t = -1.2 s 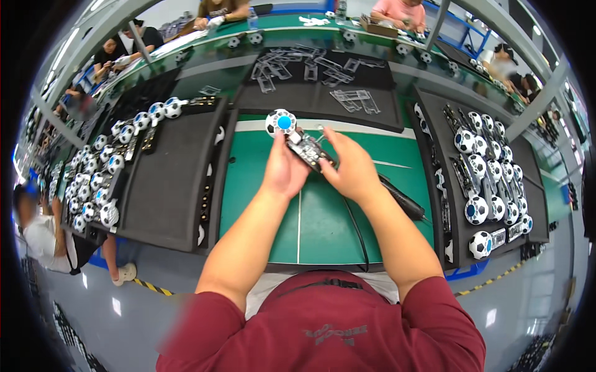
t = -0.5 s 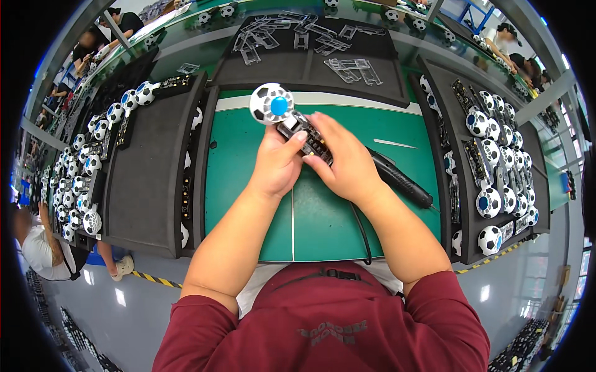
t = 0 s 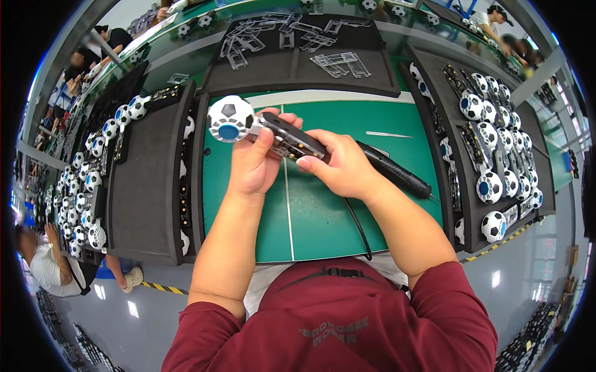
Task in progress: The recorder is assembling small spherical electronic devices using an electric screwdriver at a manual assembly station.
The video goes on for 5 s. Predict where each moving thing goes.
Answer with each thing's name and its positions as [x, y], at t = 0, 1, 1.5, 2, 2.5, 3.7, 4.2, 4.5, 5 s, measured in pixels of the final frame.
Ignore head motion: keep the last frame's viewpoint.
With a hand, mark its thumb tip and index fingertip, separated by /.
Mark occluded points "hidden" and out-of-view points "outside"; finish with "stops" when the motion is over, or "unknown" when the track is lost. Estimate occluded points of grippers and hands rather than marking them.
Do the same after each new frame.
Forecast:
soccer-ball device with black handle: [263, 128] [279, 126] [481, 68] [444, 67] [432, 109] stops
soccer-ball device with black handle: [122, 127] [122, 127] [122, 127] [122, 127] [122, 127] [330, 189] [346, 201] [356, 207] [370, 217]
left hand: [266, 131]/[270, 110] [268, 135]/[279, 113] [317, 155]/[321, 140] [323, 162]/[325, 153] [335, 177]/[338, 163] [261, 252]/[248, 216] [295, 239]/[286, 212] [297, 233]/[293, 214] [321, 262]/[310, 220]
right hand: [303, 166]/[300, 146] [329, 146]/[334, 119] [464, 49]/[480, 57] [462, 84]/[475, 84] [451, 105]/[467, 107] [341, 265]/[326, 202] unknown

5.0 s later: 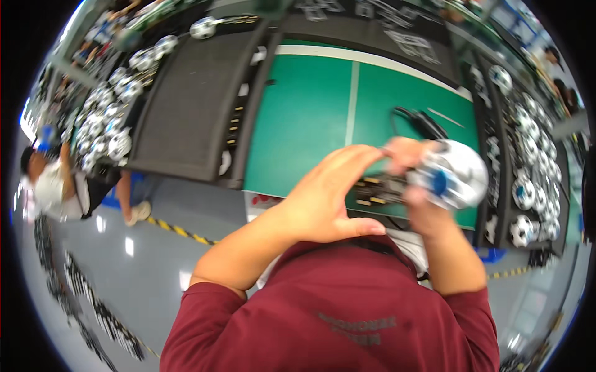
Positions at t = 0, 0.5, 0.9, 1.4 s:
soccer-ball device with black handle: [424, 181] [362, 109] [404, 121] [401, 128]
black corded electric screwdriver: [430, 126] [440, 133] [522, 135] [462, 85]
left hand: [374, 209]/[377, 160] [344, 137]/[339, 112] [378, 131]/[380, 109] [379, 139]/[381, 122]
right hand: [401, 198]/[409, 156] [432, 130]/[442, 126] [546, 145]/[522, 107] [434, 71]/[442, 53]

